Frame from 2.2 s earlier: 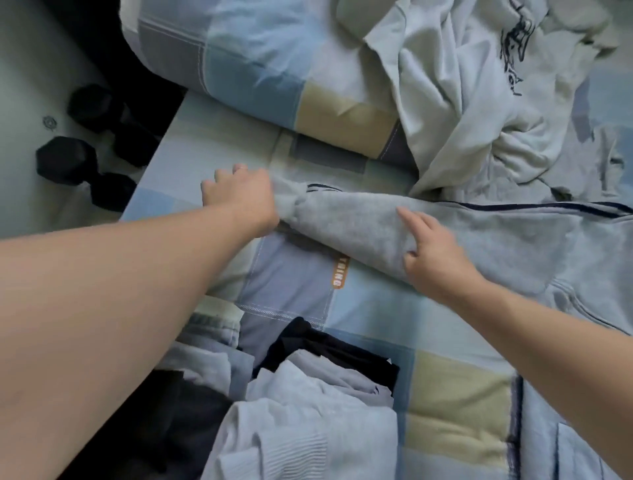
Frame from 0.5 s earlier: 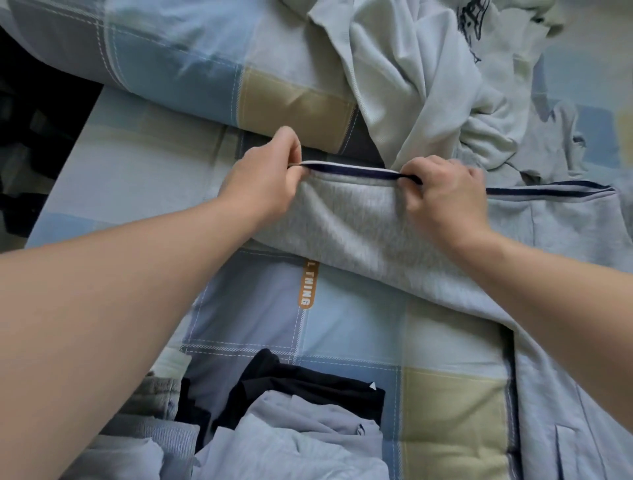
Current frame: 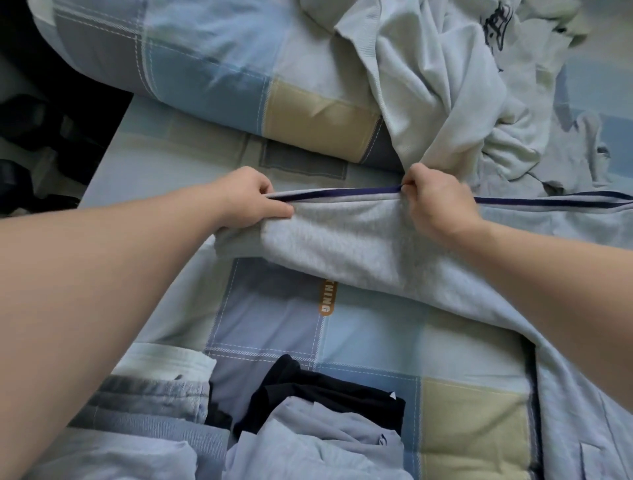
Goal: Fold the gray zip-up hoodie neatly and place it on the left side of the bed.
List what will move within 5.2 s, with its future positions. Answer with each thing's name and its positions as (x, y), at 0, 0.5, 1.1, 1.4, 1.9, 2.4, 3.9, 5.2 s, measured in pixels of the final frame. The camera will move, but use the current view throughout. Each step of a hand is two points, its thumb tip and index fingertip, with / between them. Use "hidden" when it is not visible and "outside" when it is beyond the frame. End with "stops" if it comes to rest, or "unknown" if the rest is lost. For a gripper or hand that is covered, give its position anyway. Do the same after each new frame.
gray zip-up hoodie: (554, 317) (558, 291) (512, 289) (510, 289) (509, 304) outside outside outside
left hand: (298, 211)/(272, 214) (344, 261)/(345, 243) (267, 232)/(240, 241) (236, 245)/(237, 246) (209, 254)/(209, 237) (314, 266)/(300, 230) outside outside
right hand: (411, 180)/(408, 184) (382, 263)/(406, 235) (306, 312)/(309, 263) (327, 299)/(319, 262) (266, 317)/(270, 278) (418, 295)/(406, 275) outside outside

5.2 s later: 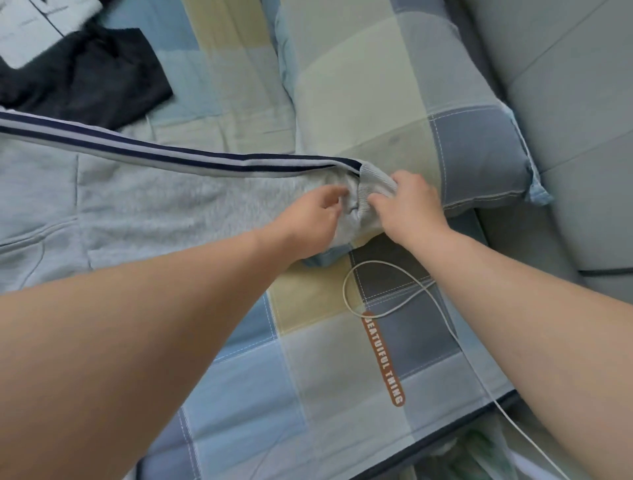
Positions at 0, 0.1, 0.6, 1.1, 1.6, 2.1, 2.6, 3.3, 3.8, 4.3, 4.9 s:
gray zip-up hoodie: (129, 203) (116, 204) outside outside outside outside outside outside outside outside outside
left hand: (336, 202)/(345, 188) (327, 190)/(342, 191) outside/(26, 181) outside unknown
right hand: (371, 191)/(384, 192) (359, 186)/(364, 191) (18, 145)/outside outside outside outside outside outside outside outside outside

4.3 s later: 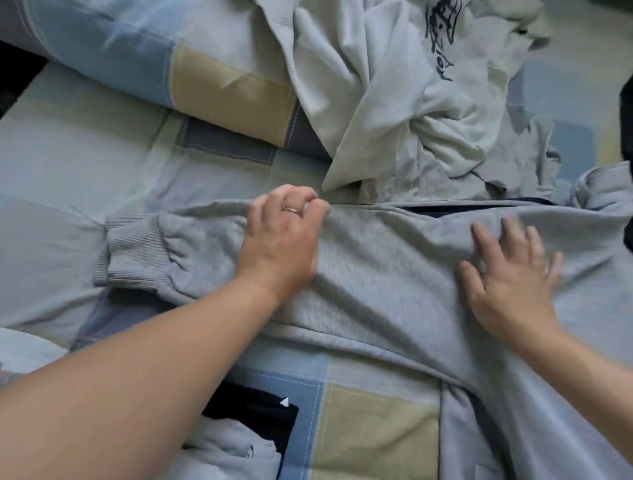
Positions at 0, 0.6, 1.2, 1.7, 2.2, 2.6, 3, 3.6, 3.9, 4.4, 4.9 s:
gray zip-up hoodie: (485, 341) (491, 334) (491, 323) (475, 320) (480, 319) (502, 355) (561, 406) outside outside outside outside
left hand: (299, 237)/(316, 213) (450, 211)/(430, 191) (436, 193)/(428, 193) (498, 248)/(492, 211) (492, 242)/(483, 203) (518, 276)/(503, 243) outside/(552, 476) outside outside outside outside
right hand: (464, 262)/(474, 228) (503, 216)/(498, 195) (544, 196)/(538, 192) (512, 230)/(532, 196) (534, 233)/(561, 202) (549, 321)/(546, 279) outside/(584, 456) outside outside outside outside

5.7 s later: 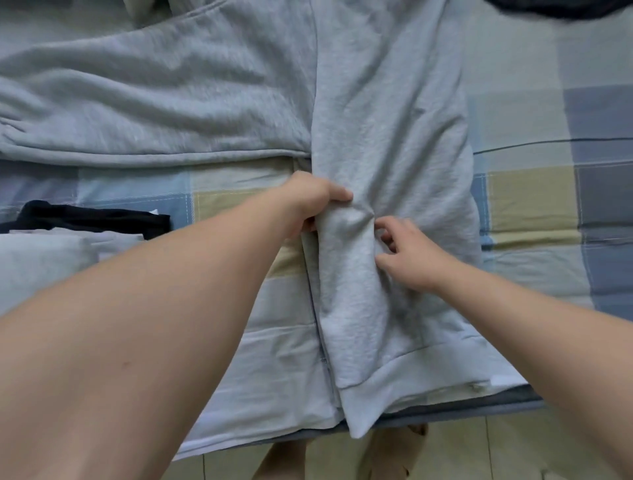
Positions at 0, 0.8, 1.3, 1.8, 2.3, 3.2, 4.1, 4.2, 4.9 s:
gray zip-up hoodie: (376, 168) (380, 184) (396, 247) (398, 250) (402, 205) (198, 59) (403, 136) (433, 139) (455, 151)
left hand: (356, 197)/(344, 192) (358, 300)/(354, 257) (387, 376)/(382, 333) (407, 381)/(401, 333) (360, 369)/(364, 364) outside outside outside outside
right hand: (374, 255)/(368, 228) (394, 335)/(374, 286) (418, 388)/(399, 338) (441, 400)/(447, 337) (445, 376)/(425, 342) (38, 126)/(48, 102) outside outside outside

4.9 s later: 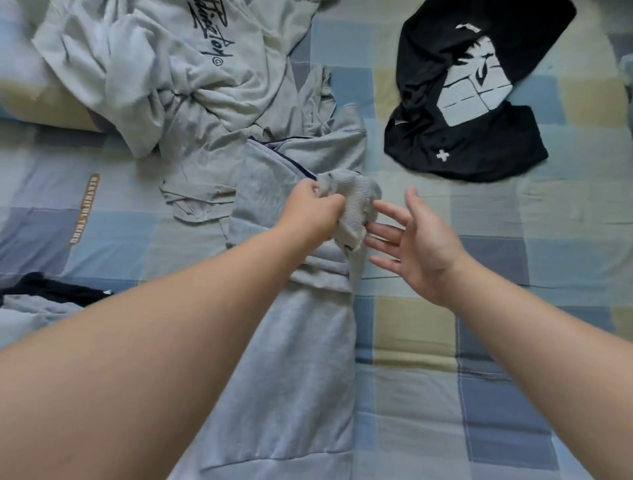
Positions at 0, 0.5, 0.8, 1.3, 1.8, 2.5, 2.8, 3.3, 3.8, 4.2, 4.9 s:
gray zip-up hoodie: (302, 292) (296, 282) (299, 265) (298, 277) (287, 318) (279, 363) (270, 439) outside (259, 367) (299, 304) (298, 300)
left hand: (344, 202)/(333, 200) (286, 221)/(291, 199) (287, 235)/(287, 210) (287, 231)/(287, 204) (256, 407)/(242, 362) (225, 452)/(220, 456) outside outside (173, 311)/(169, 321) (268, 224)/(274, 225) (276, 269)/(236, 232)
right hand: (403, 187)/(366, 203) (303, 227)/(307, 202) (300, 241)/(308, 212) (301, 240)/(311, 211) (321, 396)/(333, 360) (311, 457)/(333, 442) outside outside (341, 319)/(331, 321) (320, 223)/(328, 228) (330, 275)/(358, 236)

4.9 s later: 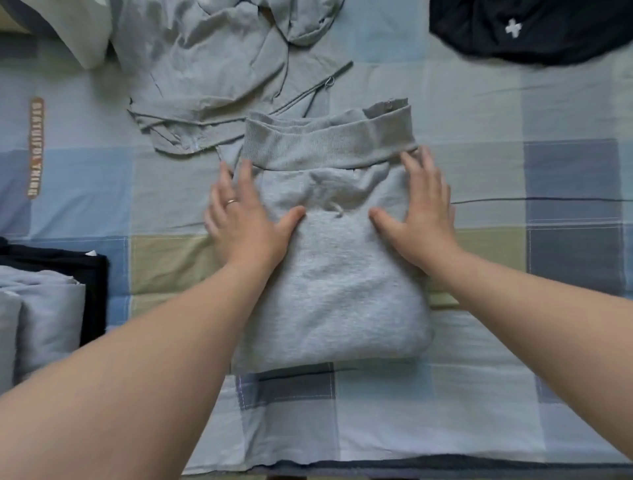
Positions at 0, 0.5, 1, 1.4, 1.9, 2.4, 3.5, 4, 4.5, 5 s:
gray zip-up hoodie: (331, 242) (333, 207) (329, 161) (329, 243) (320, 237) (323, 234) (25, 308) outside outside outside
left hand: (300, 206)/(242, 161) (255, 139)/(248, 163) (237, 186)/(229, 194) (259, 251)/(227, 193) (295, 224)/(285, 192) (298, 216)/(289, 182) outside outside outside outside
right hand: (372, 208)/(407, 152) (409, 145)/(409, 153) (403, 174)/(407, 181) (391, 240)/(452, 179) (353, 225)/(356, 172) (350, 220)/(366, 166) outside/(171, 169) outside outside outside

